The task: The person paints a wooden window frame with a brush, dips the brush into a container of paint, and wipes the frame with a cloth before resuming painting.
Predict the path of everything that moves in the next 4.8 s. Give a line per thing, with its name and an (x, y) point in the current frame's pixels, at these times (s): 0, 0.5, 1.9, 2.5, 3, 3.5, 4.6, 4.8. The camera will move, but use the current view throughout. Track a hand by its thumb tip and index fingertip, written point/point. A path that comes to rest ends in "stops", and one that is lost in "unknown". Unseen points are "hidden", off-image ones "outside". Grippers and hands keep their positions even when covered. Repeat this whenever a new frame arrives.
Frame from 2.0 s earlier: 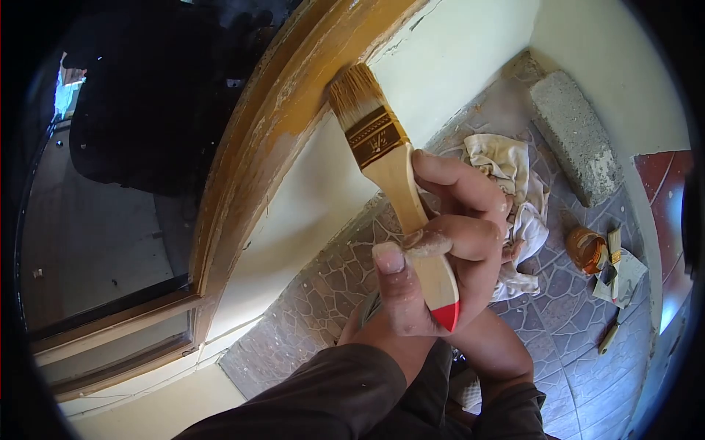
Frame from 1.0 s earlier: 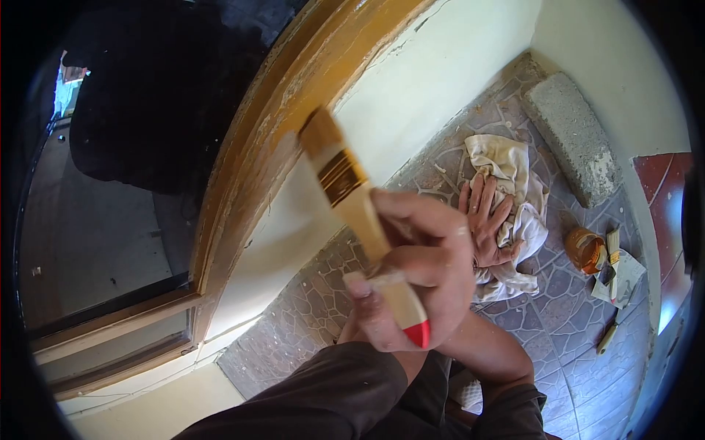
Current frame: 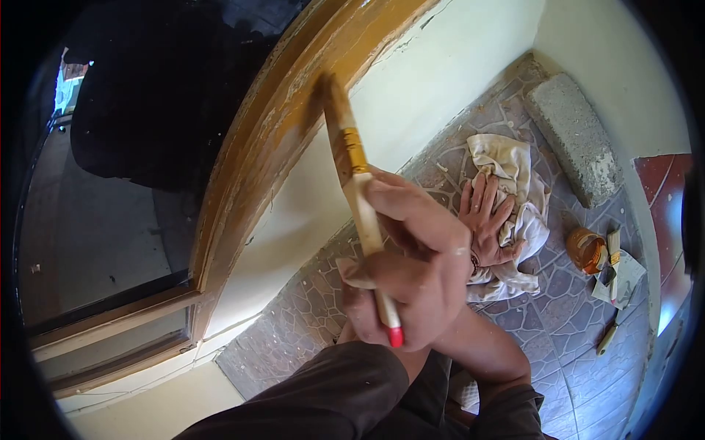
wooden paintbrush with red tip: (359, 198) (318, 214) (307, 229) (336, 214) (293, 243) (311, 224) (308, 233) (301, 242)
right hand: (344, 262)/(362, 252) (329, 274)/(332, 260) (329, 293)/(330, 274) (347, 277)/(354, 267) (318, 303)/(321, 282) (325, 284)/(326, 277) (325, 287)/(326, 284) (319, 290)/(319, 285)

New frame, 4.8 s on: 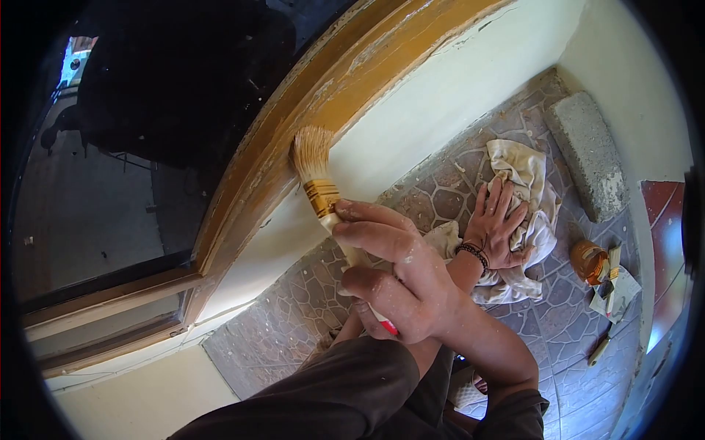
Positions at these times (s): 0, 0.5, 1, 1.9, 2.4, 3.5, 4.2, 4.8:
wooden paintbrush with red tip: (336, 228) (372, 224) (340, 228) (339, 230) (327, 252) (627, 306) (611, 281) (607, 296)
right hand: (351, 280)/(353, 275) (375, 296)/(381, 290) (358, 286)/(355, 280) (358, 290)/(355, 283) (345, 304)/(344, 298) (631, 309)/(641, 301) (610, 284)/(618, 274) (605, 301)/(612, 292)

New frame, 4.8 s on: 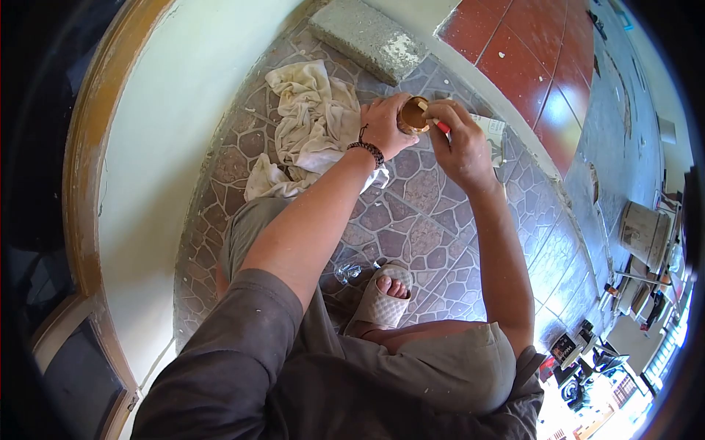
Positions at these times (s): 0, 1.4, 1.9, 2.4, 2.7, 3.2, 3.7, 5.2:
wooden paintbrush with red tip: (431, 118) (443, 121) (462, 125) (508, 137) (506, 118) (172, 1) (155, 201) (118, 189)
left hand: (415, 140)/(411, 99) (415, 140)/(410, 101) (417, 143)/(407, 105) (391, 144)/(386, 102) (273, 169)/(259, 144) (269, 241)/(246, 177) (267, 242)/(248, 177) (262, 249)/(245, 179)
right hand: (435, 125)/(431, 110) (447, 108)/(452, 119) (482, 126)/(474, 127) (530, 168)/(525, 142) (543, 163)/(533, 130) outside (166, 228)/(169, 206) (128, 219)/(112, 206)

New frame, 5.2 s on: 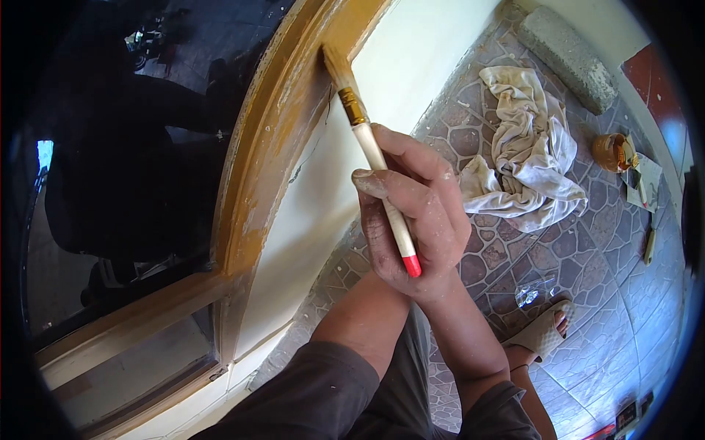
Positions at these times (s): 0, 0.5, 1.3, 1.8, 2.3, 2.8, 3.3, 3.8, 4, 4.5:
wooden paintbrush with red tip: (371, 152) (366, 178) (345, 178) (363, 155) (346, 181) (389, 145) (337, 191) (360, 183) (346, 183) (330, 210)
left hand: (456, 257)/(453, 178) (445, 247)/(452, 180) (455, 256)/(453, 177) stops
right hand: (369, 199)/(368, 176) (372, 217)/(364, 211) (359, 222)/(348, 204) (370, 203)/(364, 182) (361, 225)/(353, 203) (386, 196)/(383, 172) (351, 236)/(343, 215) (361, 221)/(361, 217) (356, 219)/(350, 215) (349, 248)/(338, 236)

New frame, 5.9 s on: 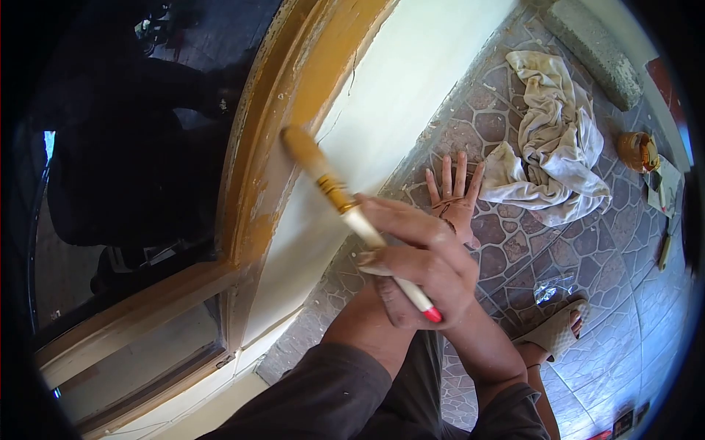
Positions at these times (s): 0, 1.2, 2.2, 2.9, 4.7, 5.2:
wooden paintbrush with red tip: (359, 222) (353, 203) (450, 240) (398, 267) (330, 239) (385, 236)
right hand: (367, 266)/(363, 254) (370, 250)/(364, 232) (457, 296)/(493, 260) (403, 305)/(424, 264) (330, 272)/(335, 253) (392, 291)/(416, 239)

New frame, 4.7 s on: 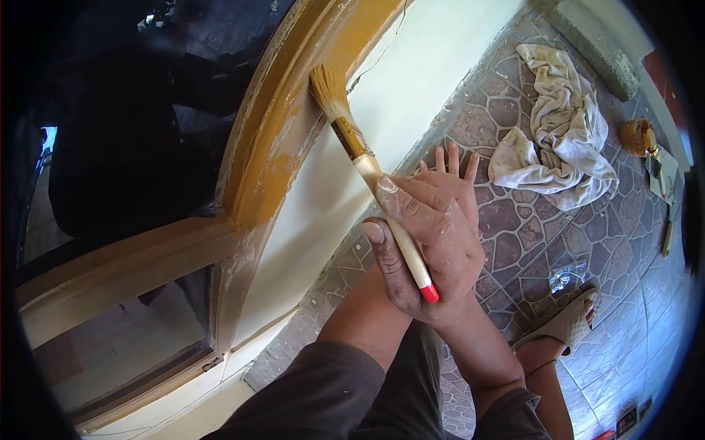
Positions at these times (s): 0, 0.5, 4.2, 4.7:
wooden paintbrush with red tip: (372, 176) (444, 167) (393, 187) (394, 185)
right hand: (367, 225)/(383, 189) (455, 233)/(476, 172) (396, 213)/(411, 188) (400, 220)/(422, 180)

